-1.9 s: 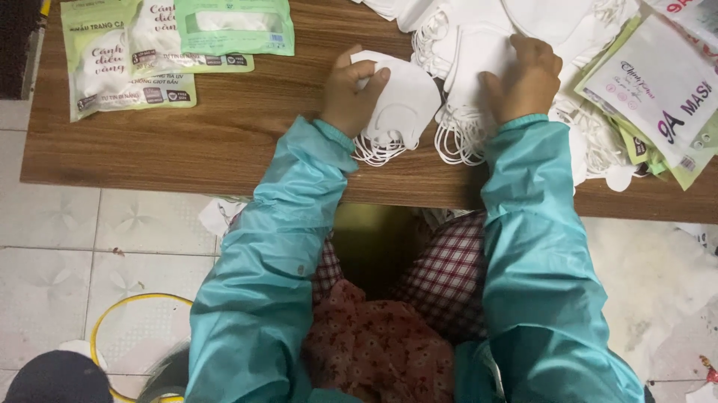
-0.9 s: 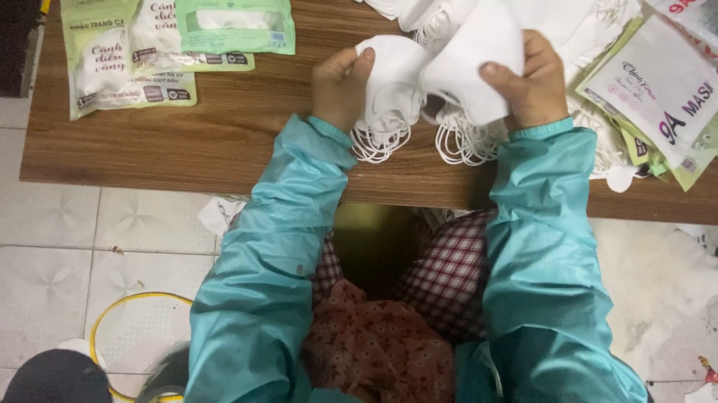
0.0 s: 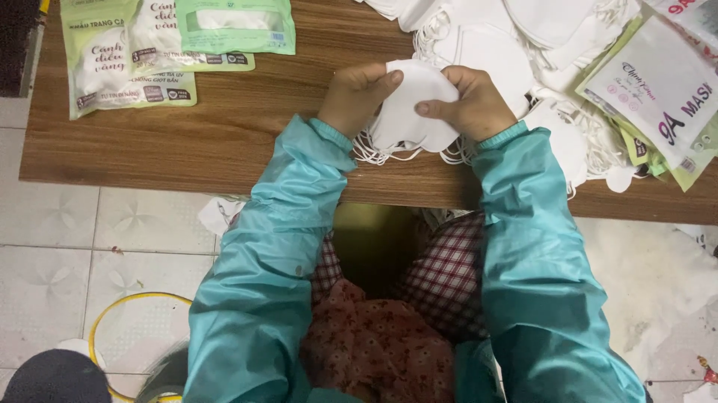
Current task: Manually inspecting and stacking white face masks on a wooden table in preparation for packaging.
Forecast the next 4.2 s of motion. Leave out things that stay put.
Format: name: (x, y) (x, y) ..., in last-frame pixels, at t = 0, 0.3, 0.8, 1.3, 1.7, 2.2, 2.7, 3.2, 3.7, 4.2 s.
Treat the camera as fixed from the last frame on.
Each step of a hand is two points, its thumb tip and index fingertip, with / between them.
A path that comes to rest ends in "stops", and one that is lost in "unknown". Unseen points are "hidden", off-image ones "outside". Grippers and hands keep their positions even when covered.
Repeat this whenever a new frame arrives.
stack of white face masks: (402, 112) (401, 112) (399, 100) (398, 100) (395, 97) (398, 109) (399, 114) (400, 110) (401, 106) (397, 102)
white folded face mask: (417, 103) (416, 104) (406, 91) (405, 91) (400, 87) hidden hidden hidden hidden hidden
white folded face mask: (491, 62) (491, 62) (491, 62) (473, 57) (488, 56) (419, 103) (415, 112) (410, 105) (405, 101) (401, 96)
white folded face mask: hidden hidden hidden hidden hidden hidden (489, 54) (489, 54) (472, 65) (497, 48)
left hand: (400, 76)/(407, 78) (400, 79)/(409, 79) (384, 66)/(372, 90) (383, 66)/(361, 90) (375, 60)/(361, 87) (389, 70)/(393, 84) (397, 77)/(404, 85) (392, 79)/(386, 94) (386, 74)/(396, 73) (377, 69)/(383, 76)
right hand: (415, 108)/(421, 91) (413, 109)/(418, 93) (482, 79)/(503, 46) (486, 71)/(501, 57) (502, 51)/(512, 44) (427, 98)/(422, 88) (421, 103)/(418, 96) (429, 87)/(435, 85) (478, 83)/(504, 39) (499, 54)/(516, 34)

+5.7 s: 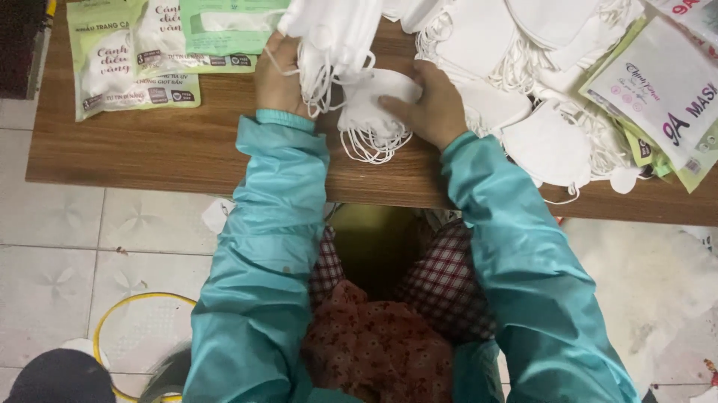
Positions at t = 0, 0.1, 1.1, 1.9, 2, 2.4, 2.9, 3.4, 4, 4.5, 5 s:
stack of white face masks: (376, 110) (380, 109) (525, 99) stops
bundle of white face masks: (331, 39) (335, 36) (397, 86) (406, 96) (403, 96) (397, 99) (397, 107) stops
white folded face mask: hidden hidden (526, 72) (410, 92) (407, 91) (400, 93) (401, 101) (402, 101) (402, 100) hidden hidden
white folded face mask: hidden hidden hidden hidden hidden hidden hidden (509, 63) (501, 64) (403, 114) (406, 104)
left hand: (304, 38)/(306, 24) (303, 30)/(292, 24) (368, 56)/(368, 44) (381, 62)/(385, 56) (380, 62)/(385, 56) (381, 64)/(371, 30) (377, 78)/(389, 72) (381, 79)/(392, 70) (386, 77)/(392, 71) (401, 75)/(405, 77) (389, 67)/(396, 74)
right hand: (379, 101)/(412, 64) (379, 114)/(410, 64) (543, 95)/(567, 68) (442, 76)/(445, 79) (436, 75)/(440, 77) (421, 79)/(425, 81) (490, 61)/(504, 40) (499, 80)/(540, 41) (525, 40)/(523, 37) (412, 77)/(415, 79) (508, 76)/(532, 51)

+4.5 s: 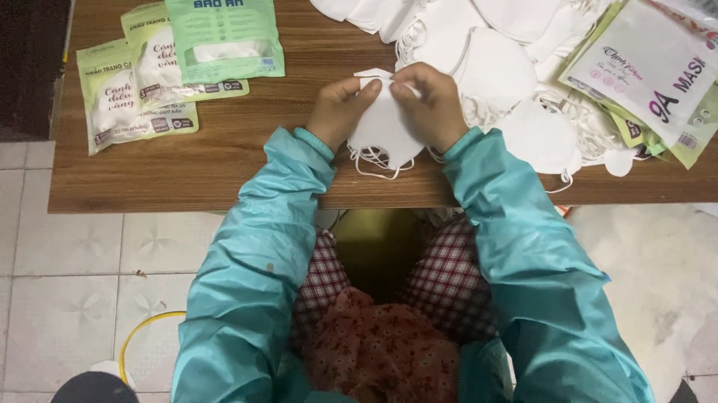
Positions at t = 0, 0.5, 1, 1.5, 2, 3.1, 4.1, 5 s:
white folded face mask: hidden (477, 62) (477, 62) (475, 68) (452, 82) (390, 116) stops
right hand: (390, 85)/(393, 87) (489, 74)/(509, 48) (486, 80)/(517, 41) (495, 77)/(514, 50) (467, 50)/(477, 48) (459, 68)/(454, 69) (491, 71)/(501, 52) (473, 74)/(488, 47)

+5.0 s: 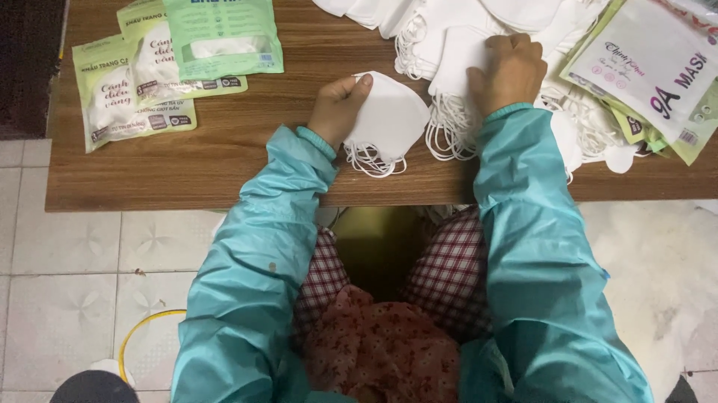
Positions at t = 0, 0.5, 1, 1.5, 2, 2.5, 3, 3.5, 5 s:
white folded face mask: (462, 62) (462, 64) (424, 96) (388, 119) (393, 116) (393, 117) (393, 118) (394, 118) hidden
white folded face mask: hidden hidden hidden (469, 65) (469, 65) (469, 65) (461, 66) (462, 67) (392, 112)
left hand: (368, 78)/(379, 92) (369, 78)/(379, 92) (368, 80)/(378, 93) (365, 76)/(377, 94) (369, 78)/(378, 94) (369, 79)/(376, 97) (371, 80)/(382, 92) (371, 80)/(381, 92) (366, 80)/(362, 100)
right hand: (474, 70)/(489, 43) (478, 74)/(492, 56) (429, 90)/(426, 85) (387, 114)/(384, 108) (477, 72)/(497, 41) (483, 74)/(499, 49) (479, 79)/(498, 55) (484, 81)/(496, 53) (476, 82)/(503, 42)

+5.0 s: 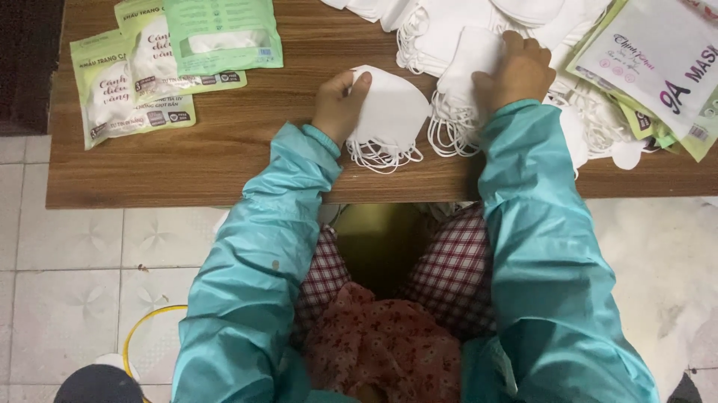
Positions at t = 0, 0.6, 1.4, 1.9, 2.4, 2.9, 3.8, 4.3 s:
white folded face mask: (471, 62) (466, 54) (461, 61) (446, 62) (390, 102) (390, 104) (388, 109) (388, 111)
white folded face mask: hidden hidden hidden hidden (483, 52) (483, 52) (434, 70) (450, 62)
left hand: (366, 75)/(362, 96) (365, 76)/(369, 81) (367, 77)/(347, 100) (363, 74)/(363, 94) (357, 66)/(366, 82) (359, 67)/(371, 78) (360, 80)/(354, 43) (361, 82)/(371, 71)
right hand: (478, 77)/(507, 35) (496, 31)/(501, 36) (490, 72)/(494, 60) (466, 45)/(485, 28) (402, 85)/(411, 75) (430, 64)/(434, 56) (452, 51)/(457, 50) (467, 38)/(473, 28)

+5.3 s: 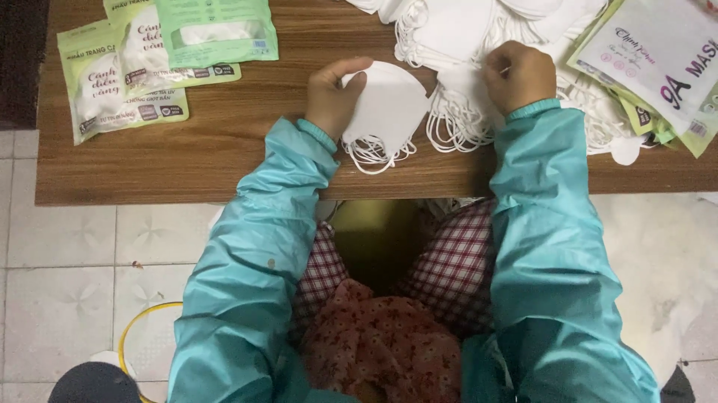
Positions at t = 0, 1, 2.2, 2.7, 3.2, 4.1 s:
white folded face mask: (469, 84) (461, 84) (385, 104) (387, 104) (387, 99) (323, 66)
left hand: (363, 74)/(370, 62) (364, 77)/(371, 64) (371, 63)/(372, 63) (371, 76)/(372, 57) (359, 69)/(359, 55) (285, 38)/(285, 31)
right hand: (490, 67)/(489, 63) (486, 86)/(480, 64) (404, 93)/(413, 78) (412, 89)/(422, 88) (427, 61)/(424, 62) (381, 107)/(403, 64)

